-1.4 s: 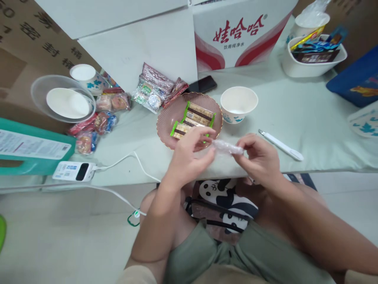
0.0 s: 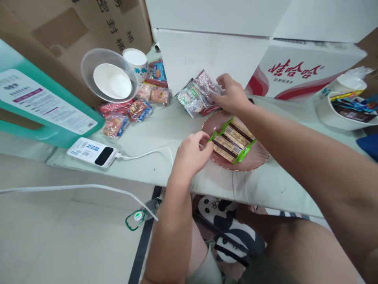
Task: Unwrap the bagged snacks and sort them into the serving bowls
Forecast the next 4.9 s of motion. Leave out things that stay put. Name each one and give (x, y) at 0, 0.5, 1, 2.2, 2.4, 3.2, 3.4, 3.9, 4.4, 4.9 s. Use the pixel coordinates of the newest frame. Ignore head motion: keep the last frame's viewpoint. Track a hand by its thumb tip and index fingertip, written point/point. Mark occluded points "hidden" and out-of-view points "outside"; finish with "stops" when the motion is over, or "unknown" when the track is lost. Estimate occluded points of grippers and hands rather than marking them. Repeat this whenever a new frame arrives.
bunch of red snack bars: (207, 85) (209, 85) (264, 164) (272, 184) (271, 181) (276, 189) (282, 195) (280, 182) (288, 178) (282, 179)
clear plastic wrap sheet: (207, 85) (209, 85) (265, 166) (273, 186) (272, 182) (276, 189) (282, 195) (280, 182) (284, 177) (280, 179)
white utility knife: (326, 188) (326, 188) (326, 188) (306, 200) (308, 214) (334, 184) (344, 186) stops
left hand: (211, 144)/(212, 143) (206, 141)/(208, 141) (292, 179)/(272, 161) (287, 193)/(274, 176) (287, 192)/(275, 177) (279, 194)/(277, 174) (278, 199)/(287, 186) (284, 185)/(284, 180) (285, 170)/(276, 170) (263, 182)/(272, 184)
right hand: (214, 100)/(215, 86) (213, 94)/(212, 87) (278, 192)/(275, 175) (315, 211)/(292, 201) (315, 224)/(296, 215) (317, 185)/(307, 174) (293, 197)/(286, 190) (299, 185)/(289, 184) (314, 179)/(307, 177) (307, 183)/(303, 181)

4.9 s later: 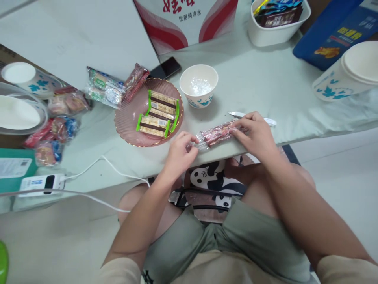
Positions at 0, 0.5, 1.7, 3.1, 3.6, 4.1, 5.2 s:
bunch of red snack bars: (216, 135) (217, 138) (215, 142) (216, 143) (213, 134) (205, 134) (212, 134)
clear plastic wrap sheet: (214, 136) (225, 135) (214, 148) (212, 148) (207, 129) (204, 130) (211, 130)
left hand: (192, 148)/(199, 146) (201, 151)/(198, 148) (212, 175)/(199, 188) (210, 156)/(198, 166) (205, 141)/(200, 138) (208, 139)/(205, 134) (209, 145)/(199, 132)
right hand: (232, 129)/(230, 129) (255, 126)/(246, 122) (222, 136)/(219, 128) (222, 147)/(206, 135) (215, 138)/(212, 140) (216, 138)/(215, 138) (215, 137)/(217, 134)

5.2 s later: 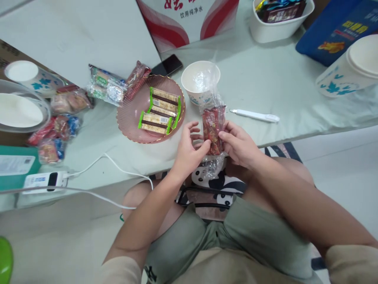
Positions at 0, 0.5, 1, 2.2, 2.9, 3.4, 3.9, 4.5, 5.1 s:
bunch of red snack bars: (214, 130) (210, 135) (217, 138) (222, 153) (224, 154) (228, 155) (228, 138) (210, 137) (209, 137)
clear plastic wrap sheet: (213, 126) (208, 131) (215, 131) (210, 140) (204, 141) (203, 142) (222, 120) (207, 129) (208, 137)
left hand: (211, 141)/(201, 128) (216, 142)/(205, 145) (200, 137)/(199, 146) (199, 124)/(198, 134) (180, 115)/(183, 133) (158, 104)/(163, 139) (186, 124)/(186, 136) (207, 135)/(209, 134) (211, 136)/(210, 130)
right hand: (217, 132)/(219, 131) (212, 138)/(214, 128) (210, 139)/(214, 125) (212, 158)/(212, 146) (218, 162)/(214, 148) (228, 162)/(214, 148) (231, 132)/(220, 129) (215, 133)/(215, 125) (212, 138)/(209, 129)

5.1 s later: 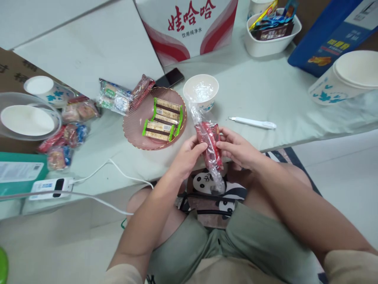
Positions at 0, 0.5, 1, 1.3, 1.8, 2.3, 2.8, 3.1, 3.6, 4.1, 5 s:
bunch of red snack bars: (210, 144) (208, 148) (203, 148) (202, 145) (204, 148) (206, 148) (205, 144) (205, 139) (205, 133) (209, 131) (217, 135)
clear plastic wrap sheet: (209, 144) (218, 138) (216, 140) (221, 137) (215, 144) (220, 140) (209, 145) (215, 141) (211, 134) (215, 133) (223, 137)
left hand: (212, 143)/(210, 137) (215, 160)/(199, 151) (212, 156)/(194, 148) (209, 155)/(192, 146) (211, 156)/(195, 149) (211, 155)/(205, 141) (207, 139)/(207, 138) (209, 139)/(203, 131) (209, 135)/(200, 126) (204, 141)/(208, 129) (207, 145)/(202, 149)
right hand: (212, 145)/(209, 136) (239, 113)/(240, 115) (252, 123)/(248, 121) (266, 118)/(260, 127) (236, 133)/(233, 137) (240, 131)/(232, 122) (224, 143)/(219, 149) (239, 134)/(232, 138) (224, 145)/(220, 152) (235, 151)/(220, 144) (241, 140)/(245, 150)

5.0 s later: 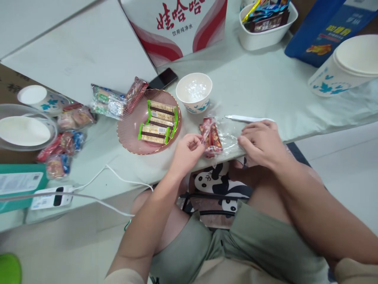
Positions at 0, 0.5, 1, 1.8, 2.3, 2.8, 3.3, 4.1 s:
bunch of red snack bars: (211, 136) (219, 135) (219, 135) (222, 135) (218, 131) (244, 121) (214, 101) (152, 121)
clear plastic wrap sheet: (220, 137) (216, 137) (223, 135) (210, 140) (212, 149) (211, 141) (216, 156) (210, 152)
left hand: (204, 146)/(199, 151) (197, 148)/(202, 142) (199, 147)/(195, 130) (201, 145)/(197, 126) (206, 142)/(201, 136) (198, 144)/(191, 138) (204, 151)/(204, 148) (202, 144)/(196, 134)
right hand: (239, 140)/(243, 150) (226, 137)/(220, 118) (237, 125)/(255, 92) (223, 118)/(225, 99) (217, 143)/(220, 114) (243, 116)/(250, 106) (191, 125)/(201, 66) (226, 134)/(239, 110)

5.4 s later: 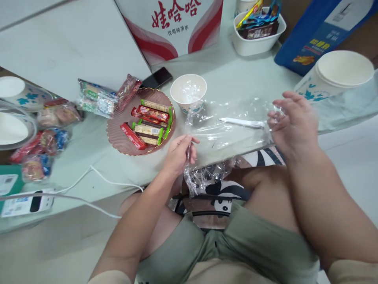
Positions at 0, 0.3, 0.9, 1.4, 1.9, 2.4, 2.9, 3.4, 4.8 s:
clear plastic wrap sheet: (227, 138) (222, 134) (235, 144) (254, 144) (240, 150) (229, 145) (234, 145) (241, 127) (247, 125)
left hand: (195, 134)/(196, 144) (190, 128)/(192, 136) (203, 139)/(193, 146) (216, 146)/(205, 126) (216, 144)/(206, 146) (198, 119)/(186, 133) (198, 122)/(184, 132) (199, 120)/(191, 130) (203, 150)/(203, 141)
right hand: (270, 104)/(272, 103) (242, 122)/(243, 126) (274, 116)/(274, 126) (265, 127)/(268, 132) unknown

